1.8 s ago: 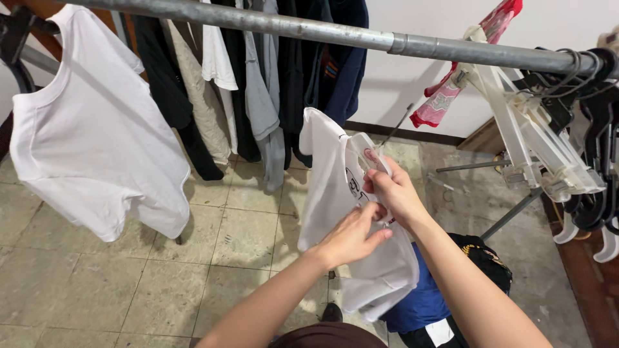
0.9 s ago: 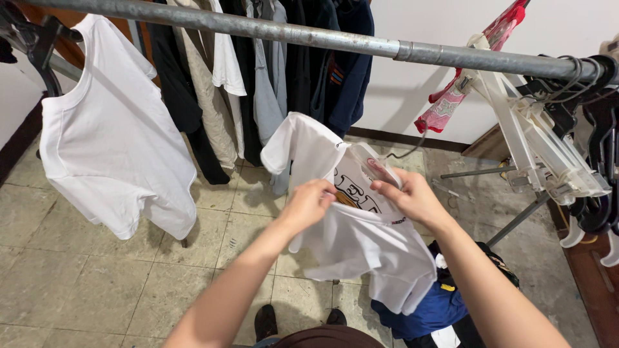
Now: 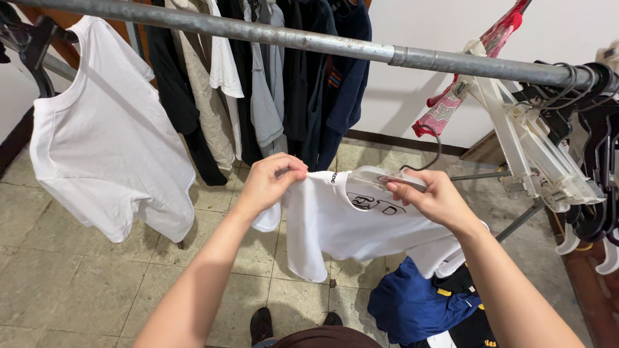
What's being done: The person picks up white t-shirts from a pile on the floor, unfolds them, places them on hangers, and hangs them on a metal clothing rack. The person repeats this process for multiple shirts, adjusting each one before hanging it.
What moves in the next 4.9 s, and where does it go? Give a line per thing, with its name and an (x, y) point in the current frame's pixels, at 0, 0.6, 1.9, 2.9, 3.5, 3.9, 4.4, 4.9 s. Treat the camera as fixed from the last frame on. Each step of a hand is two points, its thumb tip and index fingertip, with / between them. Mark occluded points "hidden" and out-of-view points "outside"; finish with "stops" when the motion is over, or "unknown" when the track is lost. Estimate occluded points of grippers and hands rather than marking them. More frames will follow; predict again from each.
white t-shirt with printed graphic: (363, 224) (370, 227) (371, 234) (404, 150) (383, 104) (378, 104) (369, 113) (365, 116)
clear plastic hanger with metal hook: (382, 180) (402, 184) (387, 171) (409, 57) outside outside outside outside
left hand: (302, 174)/(302, 170) (268, 189)/(265, 177) (367, 174)/(370, 152) (368, 62)/(373, 48) (373, 37)/(369, 16) (362, 45)/(356, 14) (355, 41)/(348, 8) (354, 52)/(356, 16)
right hand: (392, 189)/(392, 192) (405, 193)/(399, 188) (388, 188)/(375, 176) (414, 90)/(412, 93) (390, 8)/(386, 8) (379, 20)/outside (381, 45)/(381, 20) (371, 48)/(378, 24)

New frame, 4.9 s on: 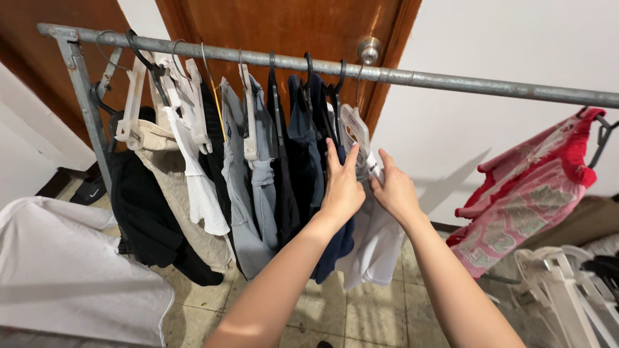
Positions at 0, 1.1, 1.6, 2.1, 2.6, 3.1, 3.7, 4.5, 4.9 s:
white t-shirt with printed graphic: (372, 230) (367, 214) (349, 245) stops
left hand: (353, 185)/(354, 145) (307, 324)/(320, 308) outside/(296, 332) outside outside outside outside outside outside
right hand: (374, 178)/(383, 150) (366, 291)/(368, 286) outside outside outside outside outside outside outside

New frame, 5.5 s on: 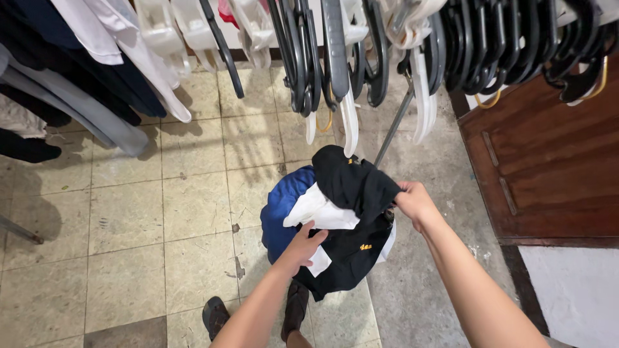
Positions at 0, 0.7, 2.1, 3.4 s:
black t-shirt with yellow print: (356, 184) (346, 210) (364, 237) (346, 241)
crumpled white garment: (319, 210) hidden (313, 196) (296, 216)
left hand: (326, 231)/(312, 223) (331, 202)/(337, 202) (323, 219)/(322, 213) (343, 215)/(342, 202)
right hand: (387, 192)/(384, 195) (377, 231)/(375, 191) (379, 214)/(390, 193) (349, 183)/(354, 158)

